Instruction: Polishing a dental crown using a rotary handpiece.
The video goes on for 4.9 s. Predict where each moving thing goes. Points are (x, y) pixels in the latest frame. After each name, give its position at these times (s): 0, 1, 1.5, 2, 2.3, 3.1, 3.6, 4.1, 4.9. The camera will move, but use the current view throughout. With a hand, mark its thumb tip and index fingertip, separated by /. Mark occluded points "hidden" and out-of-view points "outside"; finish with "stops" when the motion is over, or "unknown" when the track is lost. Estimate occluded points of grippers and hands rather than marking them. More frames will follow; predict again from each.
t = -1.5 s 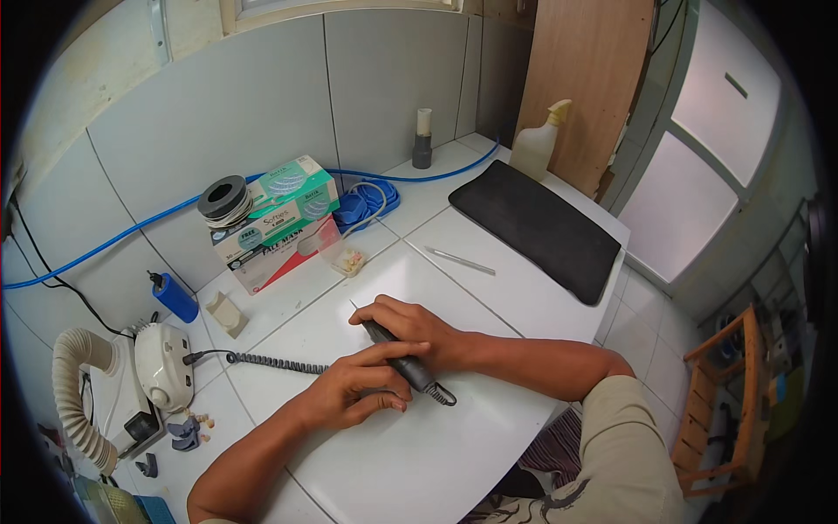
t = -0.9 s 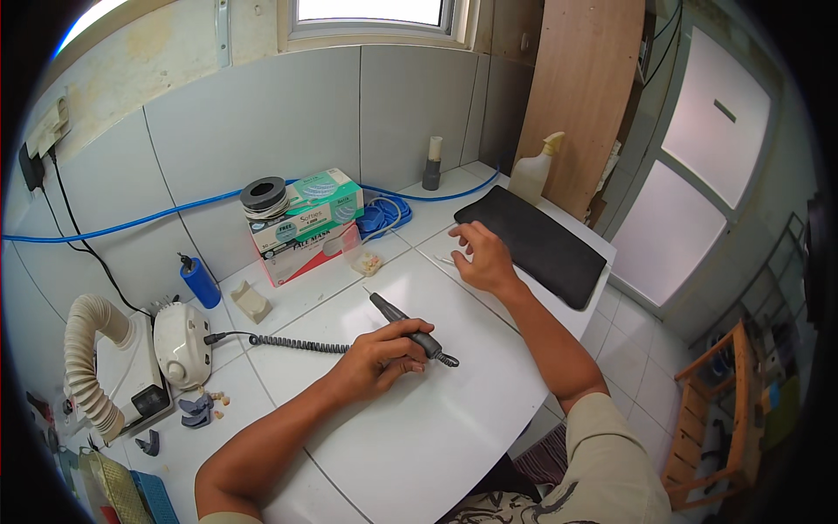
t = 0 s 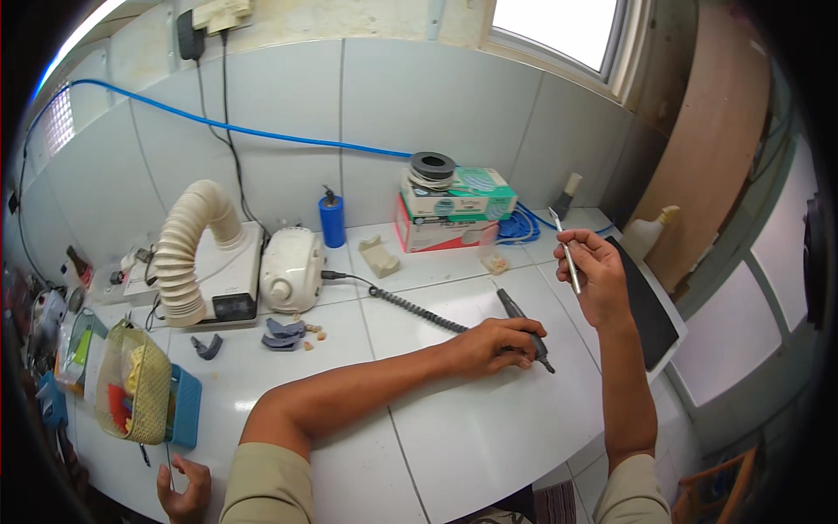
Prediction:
silver craft knife: (568, 258) (190, 402) (153, 418) hidden hidden hidden hidden (363, 299) (363, 299)
left hand: (525, 366)/(524, 360) (526, 365)/(526, 364) (523, 364)/(527, 361) (519, 374)/(520, 369) (517, 367)/(518, 361) (477, 313)/(475, 302) stops
right hand: (568, 243)/(560, 235) (202, 459)/(194, 429) (219, 468)/(183, 428) (510, 297)/(512, 298) (498, 306)/(489, 307) (517, 325)/(490, 328) stops

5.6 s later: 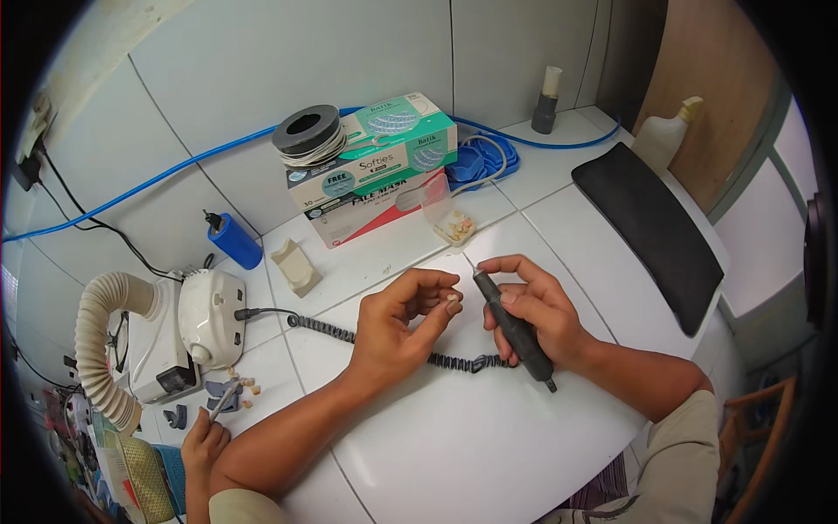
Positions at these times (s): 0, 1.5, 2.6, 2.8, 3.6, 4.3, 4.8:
black rotary handpiece: (513, 327) (505, 300) (516, 351) (515, 353) (478, 317) (518, 344) (515, 374)
silver craft knife: (224, 400) (254, 407) (316, 274) (350, 272) (358, 258) stops
small ivory dental crown: (453, 299) hidden hidden hidden hidden (413, 319) (404, 330)
left hand: (453, 306)/(452, 289) (527, 306)/(526, 302) (517, 299)/(518, 292) (521, 304)/(514, 283) (482, 293)/(485, 290) (405, 323)/(405, 318) (388, 337)/(401, 323)
right hand: (505, 300)/(476, 282) (284, 381)/(282, 379) (358, 252)/(352, 242) (382, 251)/(372, 244) (485, 275)/(480, 276) (510, 331)/(476, 318) (504, 370)/(477, 365)

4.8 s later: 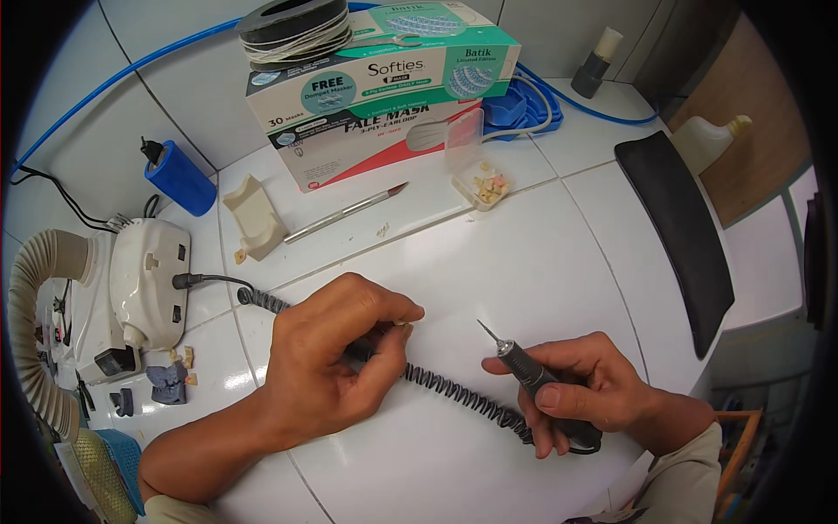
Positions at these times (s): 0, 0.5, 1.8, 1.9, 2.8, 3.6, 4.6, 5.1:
black rotary handpiece: (547, 396) (528, 412) (517, 411) (516, 410) (517, 411) (592, 413) (576, 362) (561, 369)
small ivory dental crown: (407, 324) (422, 347) (428, 359) (427, 359) (428, 361) (437, 330) (429, 341) (429, 351)
left hand: (384, 331)/(406, 314) (408, 356)/(425, 340) (408, 368)/(436, 345) (408, 367)/(437, 347) (411, 368)/(438, 347) (423, 346)/(437, 323) (411, 354)/(425, 337) (412, 363)/(429, 347)
right hand: (538, 392)/(496, 374) (528, 411)/(476, 367) (522, 417)/(473, 360) (522, 414)/(473, 358) (523, 419)/(473, 373) (559, 432)/(553, 377) (513, 372)/(501, 341) (484, 382)/(473, 342)

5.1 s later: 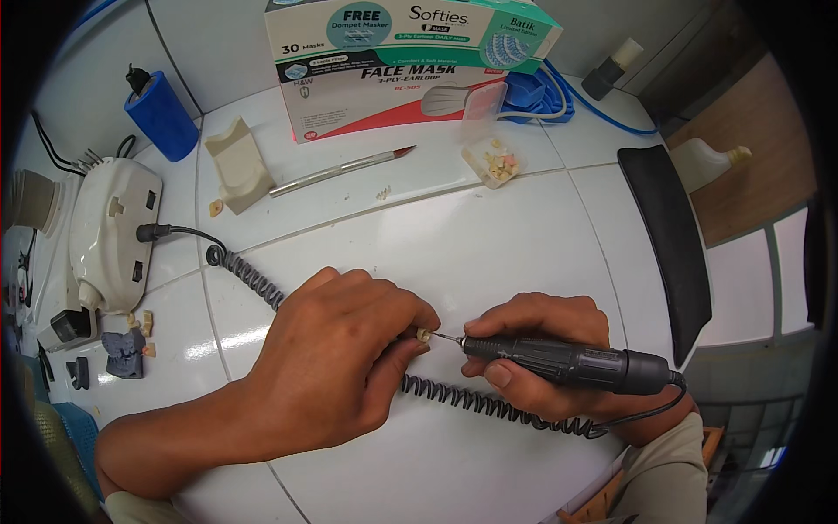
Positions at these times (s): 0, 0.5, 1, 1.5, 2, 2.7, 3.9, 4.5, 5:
black rotary handpiece: (566, 363) (561, 366) (560, 366) (559, 368) (559, 370) (555, 373) (554, 375) stops
left hand: (402, 347)/(424, 331) (400, 349)/(422, 330) (399, 349)/(423, 331) (399, 349)/(424, 331) (402, 351)/(415, 336) (406, 354)/(409, 341) (398, 356)/(407, 347) stops
right hand: (483, 373)/(473, 328) (476, 373)/(469, 331) (475, 375)/(469, 334) (474, 380)/(467, 338) (478, 379)/(467, 337) (475, 383)/(464, 337) (471, 386)/(461, 341) stops

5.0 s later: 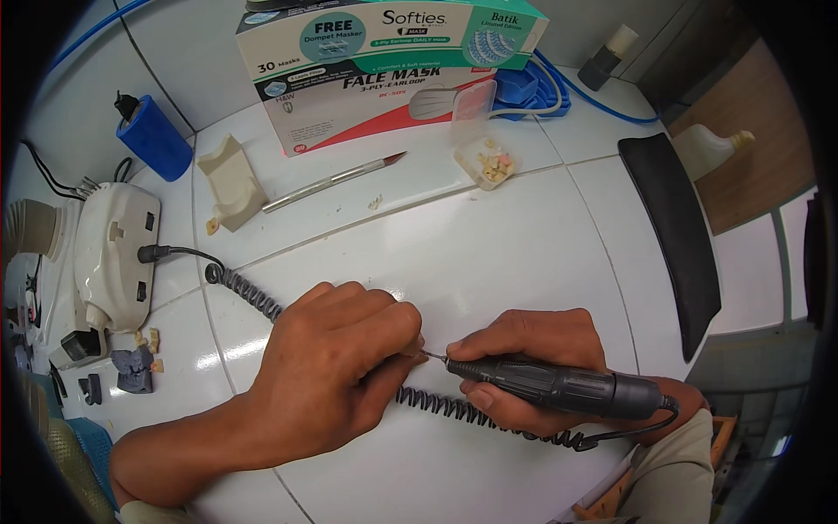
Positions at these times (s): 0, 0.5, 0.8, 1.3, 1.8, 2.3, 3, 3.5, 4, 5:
black rotary handpiece: (554, 385) (555, 381) (579, 354) (588, 307) (563, 360) (556, 362) (550, 366) stops
small ivory dental crown: (418, 350) (417, 350) (414, 348) (410, 325) (415, 329) (415, 337) stops
left hand: (398, 363)/(401, 357) (398, 363)/(398, 358) (402, 360)/(397, 351) (393, 331)/(410, 321) (399, 335)/(412, 320) (415, 350)/(420, 327) (407, 348)/(410, 327) (411, 349)/(407, 327) (404, 349)/(409, 331) (398, 349)/(405, 334)
right hand: (469, 397)/(457, 352) (468, 393)/(459, 349) (514, 372)/(490, 328) (582, 299)/(513, 274) (494, 378)/(474, 328) (480, 385)/(462, 329) (477, 384)/(459, 328) (469, 393)/(456, 333) stops

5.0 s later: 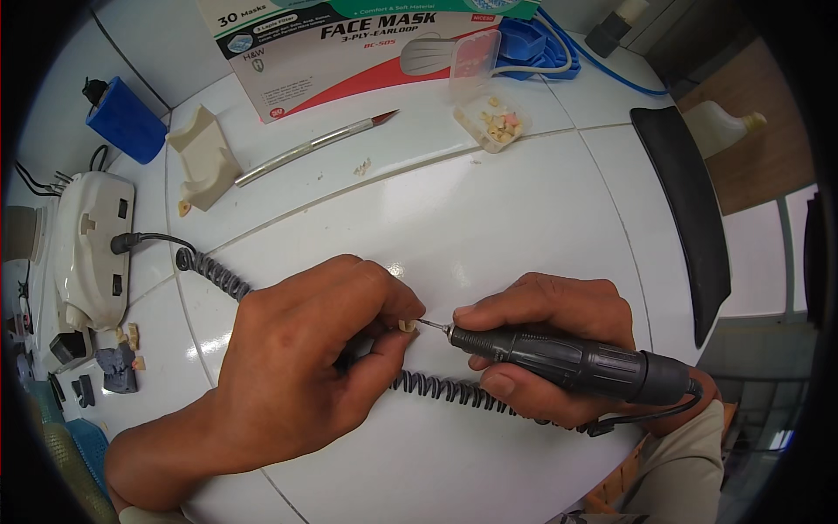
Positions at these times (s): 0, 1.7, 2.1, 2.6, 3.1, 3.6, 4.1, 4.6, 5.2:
left hand: (393, 337)/(400, 320) (393, 336)/(394, 320) (392, 337)/(389, 323) (385, 336)/(383, 327) stops
right hand: (477, 389)/(465, 317) (479, 391)/(464, 327) (478, 386)/(463, 323) (475, 393)/(460, 329) stops

